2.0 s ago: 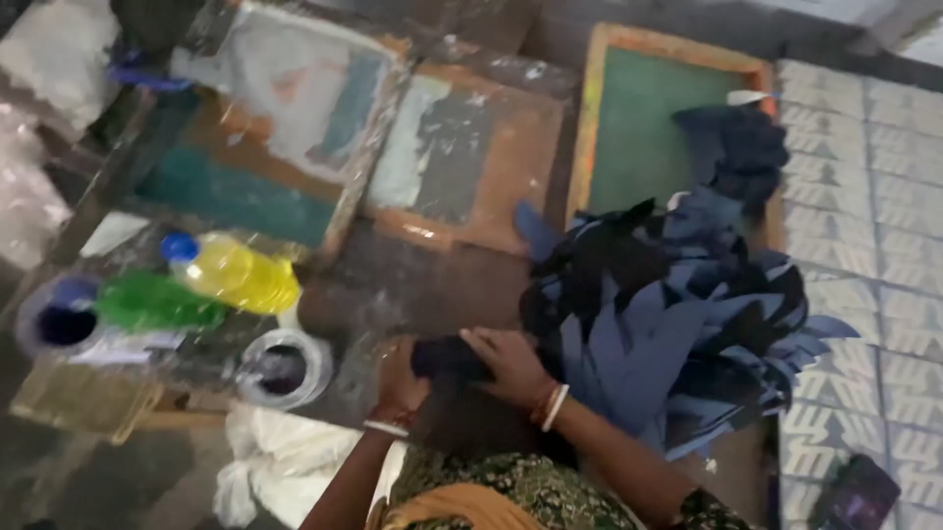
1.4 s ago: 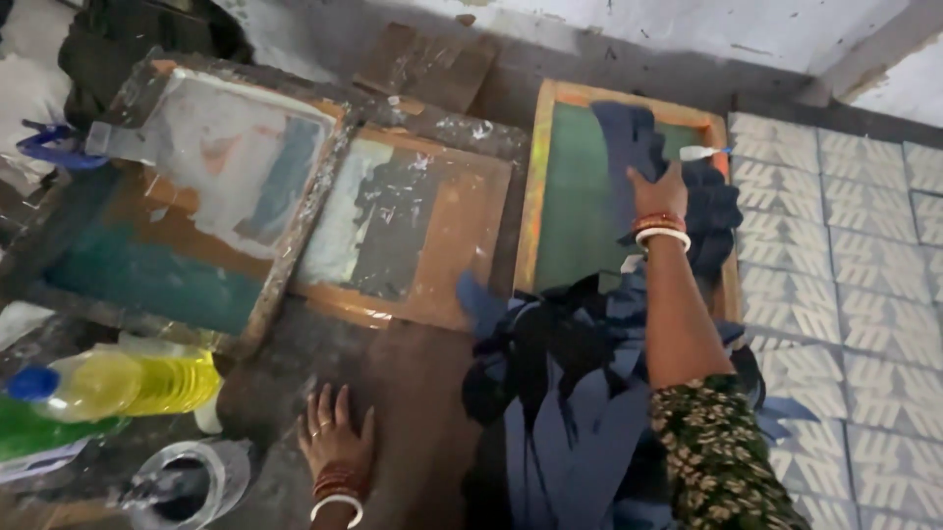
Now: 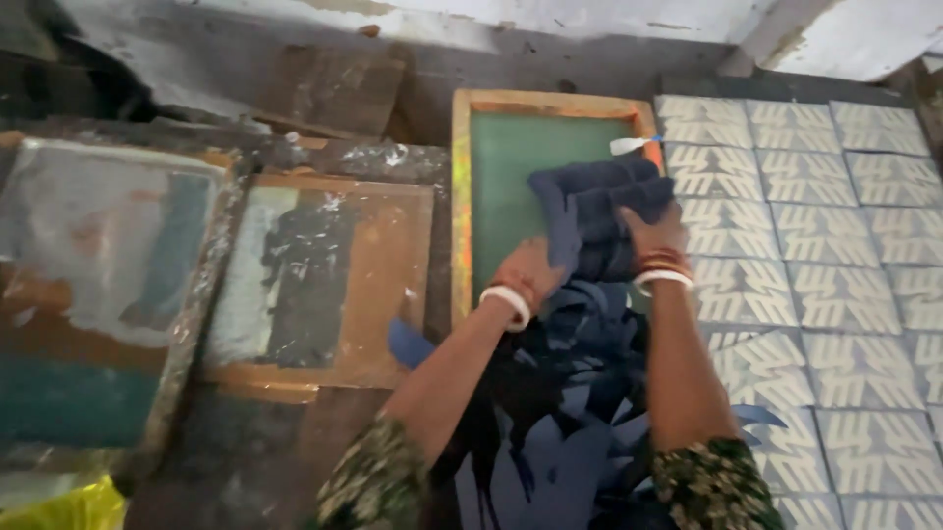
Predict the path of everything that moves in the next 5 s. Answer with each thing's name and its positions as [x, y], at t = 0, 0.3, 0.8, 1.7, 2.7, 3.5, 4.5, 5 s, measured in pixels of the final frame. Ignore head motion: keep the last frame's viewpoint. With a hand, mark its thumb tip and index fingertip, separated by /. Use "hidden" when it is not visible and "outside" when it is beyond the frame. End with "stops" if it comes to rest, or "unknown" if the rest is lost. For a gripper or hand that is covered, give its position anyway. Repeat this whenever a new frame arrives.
stack of navy fabric cutouts: [560, 224] [560, 208] [569, 170] [582, 170] stops
row of stacked navy fabric cutouts: [619, 213] [622, 205] [626, 181] [637, 175] stops
left hand: [562, 270]/[545, 251] [590, 273]/[553, 225] [591, 228]/[562, 185] [376, 490]/[384, 477] outside [336, 518]/[348, 495] [348, 513]/[360, 502] [366, 523]/[370, 491]
right hand: [621, 210]/[668, 198] [631, 251]/[657, 214] [630, 230]/[662, 185] [572, 373]/[577, 356] [587, 434]/[615, 386] [505, 453]/[521, 407] [459, 446]/[490, 418] outside

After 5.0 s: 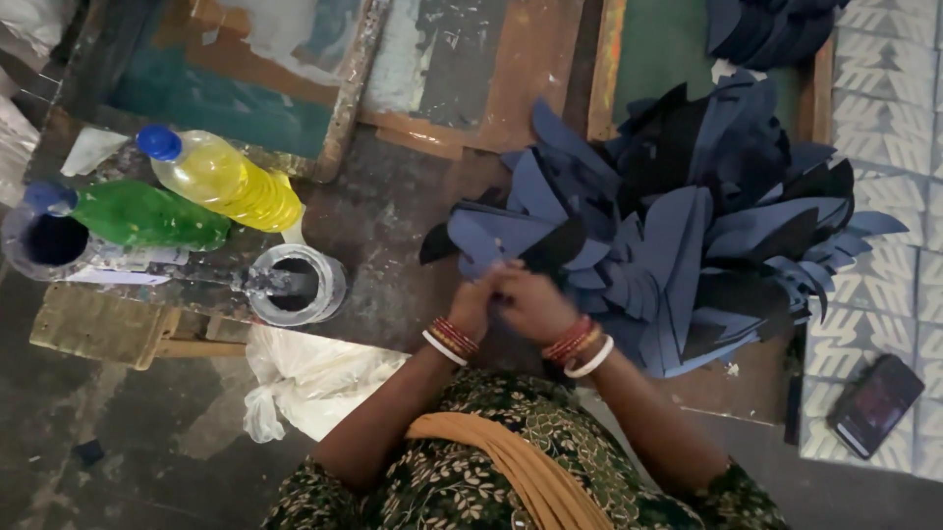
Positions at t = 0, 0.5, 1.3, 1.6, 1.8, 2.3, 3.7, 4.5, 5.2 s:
bundle of curved blue fabric cutouts: [504, 302] [438, 292] [455, 289] [455, 285] [476, 287] [456, 285] [435, 278] [458, 285] [444, 274]
left hand: [498, 272]/[497, 256] [414, 261]/[447, 255] [467, 270]/[468, 256] [471, 268]/[472, 250] [487, 272]/[499, 260] [458, 266]/[467, 259] [446, 269]/[449, 255] [458, 264]/[470, 273] [450, 265]/[458, 247]
right hand: [503, 302]/[492, 279] [569, 227]/[552, 221] [523, 293]/[530, 270] [561, 236]/[565, 233] [487, 295]/[485, 281] [514, 271]/[535, 240] [518, 285]/[522, 262] [510, 277]/[522, 235] [541, 285]/[541, 262]

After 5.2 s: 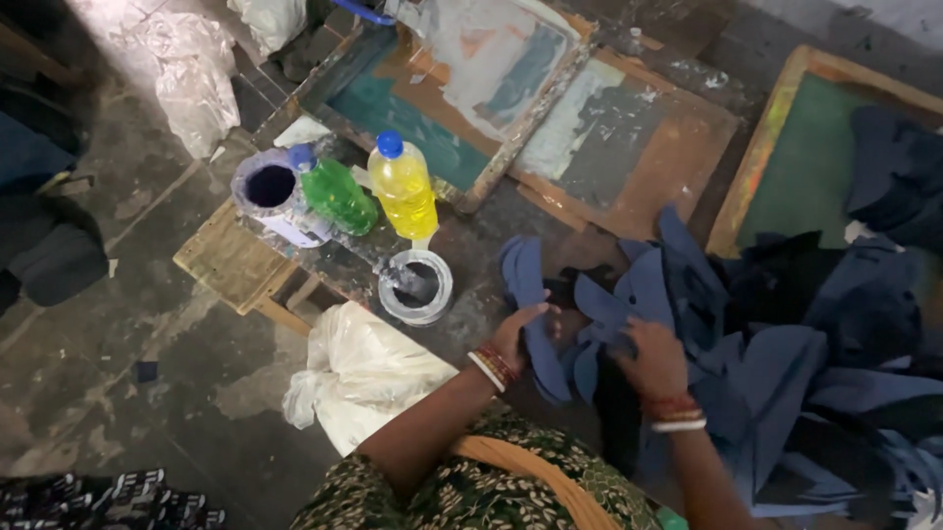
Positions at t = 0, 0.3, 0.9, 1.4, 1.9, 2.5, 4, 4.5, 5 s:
bundle of curved blue fabric cutouts: [530, 312] [534, 319] [541, 324] [534, 307] [551, 320] [529, 311] [552, 310] [538, 318] [543, 305]
left hand: [541, 306]/[549, 293] [543, 315]/[553, 298] [537, 304]/[559, 310] [545, 306]/[551, 297] [566, 316]/[574, 315] [534, 303]/[552, 312] [555, 311]/[569, 302] [543, 313]/[562, 313] [545, 306]/[557, 310]
right hand: [617, 354]/[624, 332] [669, 324]/[672, 324] [625, 319]/[630, 302] [619, 316]/[635, 298] [609, 317]/[625, 302] [580, 303]/[568, 296] [593, 343]/[625, 328] [673, 317]/[680, 303] [635, 357]/[689, 327]

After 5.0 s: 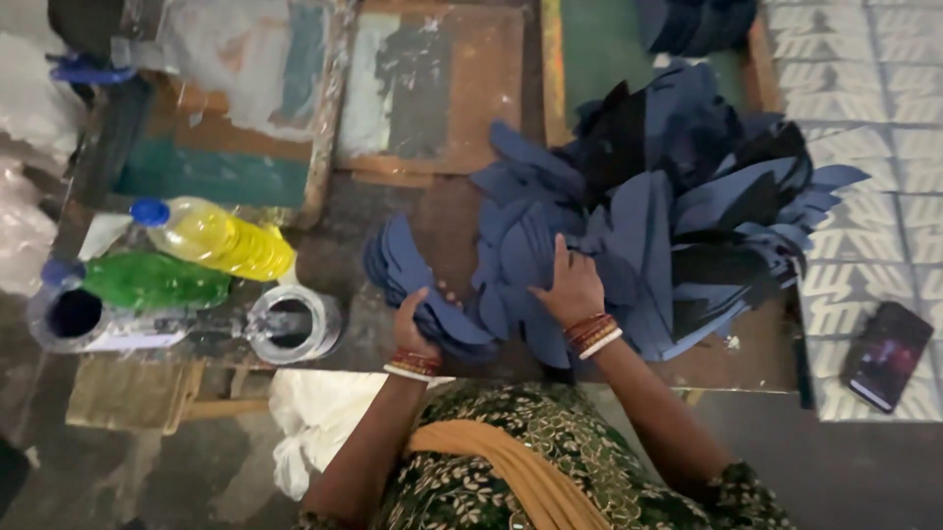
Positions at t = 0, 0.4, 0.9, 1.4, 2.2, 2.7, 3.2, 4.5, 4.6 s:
bundle of curved blue fabric cutouts: [423, 289] [423, 296] [450, 286] [466, 279] [433, 292] [421, 301] [452, 289] [435, 301] [428, 304]
left hand: [425, 289]/[439, 286] [426, 297]/[436, 287] [451, 286]/[472, 284] [470, 279]/[492, 278] [429, 288]/[454, 284] [411, 296]/[430, 284] [444, 287]/[467, 276] [414, 294]/[439, 281] [412, 296]/[440, 281]
right hand: [532, 285]/[558, 235] [534, 261]/[570, 211] [541, 281]/[551, 255] [597, 251]/[601, 229] [499, 266]/[497, 241] [512, 236]/[539, 235] [476, 316]/[472, 299] [475, 324]/[456, 314] [471, 334]/[449, 326]

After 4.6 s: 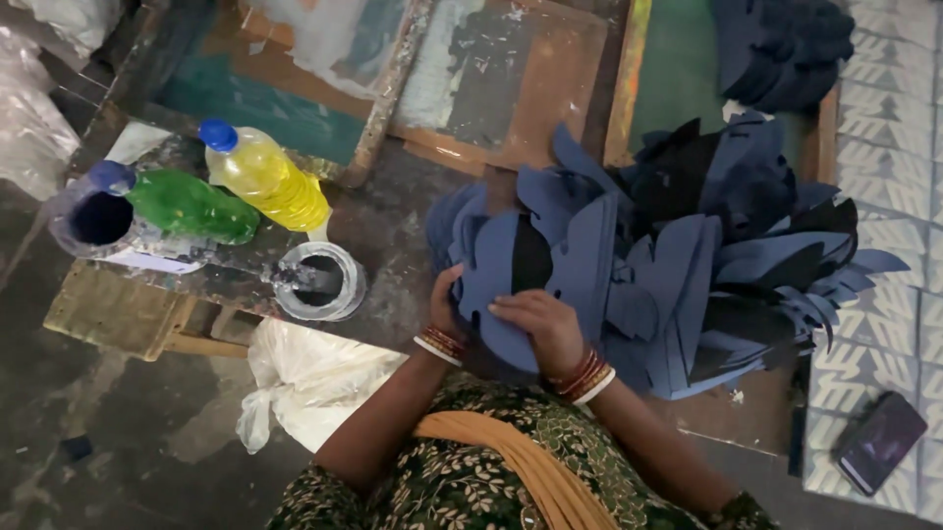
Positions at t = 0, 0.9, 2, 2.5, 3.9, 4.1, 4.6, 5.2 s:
bundle of curved blue fabric cutouts: [471, 280] [454, 273] [490, 276] stops
left hand: [454, 268]/[482, 262] [447, 283]/[477, 273] [498, 274]/[510, 279] [487, 260]/[520, 266] [490, 266]/[518, 269] [488, 265]/[522, 270] [479, 258]/[512, 262] [501, 277]/[516, 266]
right hand: [512, 320]/[494, 306] [540, 236]/[550, 222] [575, 256]/[606, 240] [557, 296]/[531, 287] [563, 253]/[600, 237] [562, 251]/[598, 238] [539, 297]/[525, 289] [568, 267]/[582, 254]

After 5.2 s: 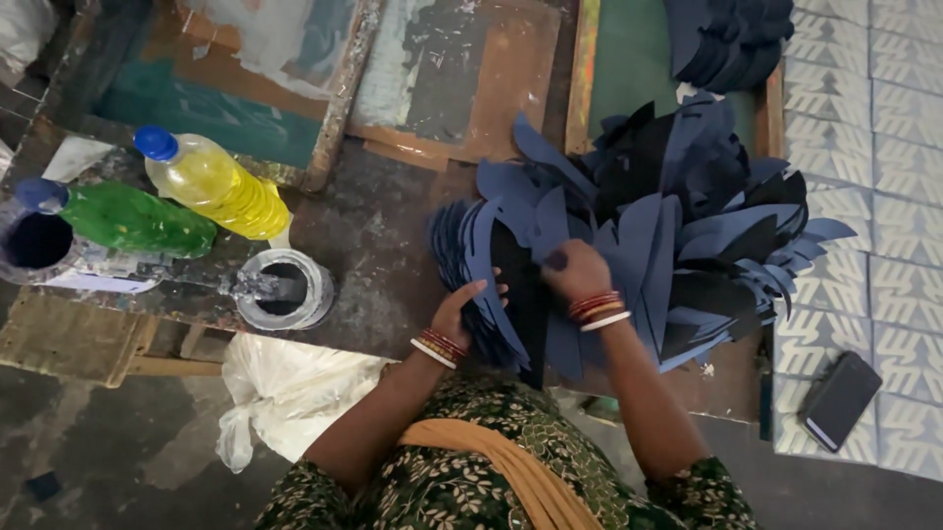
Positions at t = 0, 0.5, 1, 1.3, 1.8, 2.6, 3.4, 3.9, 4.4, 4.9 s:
bundle of curved blue fabric cutouts: [474, 280] [480, 277] [460, 274] [461, 276] [456, 276] [451, 269] [457, 267] [422, 281] [467, 285] [437, 273]
curved blue fabric cutout: [550, 156] [550, 156] [550, 156] [550, 156] [550, 156] [550, 156] [550, 156] [550, 156] [550, 156] [511, 164]
left hand: [480, 283]/[495, 271] [484, 280]/[501, 270] [462, 276]/[482, 266] [460, 275]/[481, 268] [453, 273]/[475, 267] [453, 275]/[465, 273] [455, 275]/[473, 268] [413, 284]/[441, 271] [453, 284]/[473, 275] [447, 282]/[460, 272]
right hand: [547, 268]/[559, 254] [565, 267]/[566, 238] [562, 240]/[582, 212] [551, 236]/[575, 211] [558, 229]/[562, 222] [495, 280]/[488, 267] [483, 287]/[471, 255] [551, 210]/[569, 187] [480, 275]/[469, 266] [526, 206]/[529, 200]

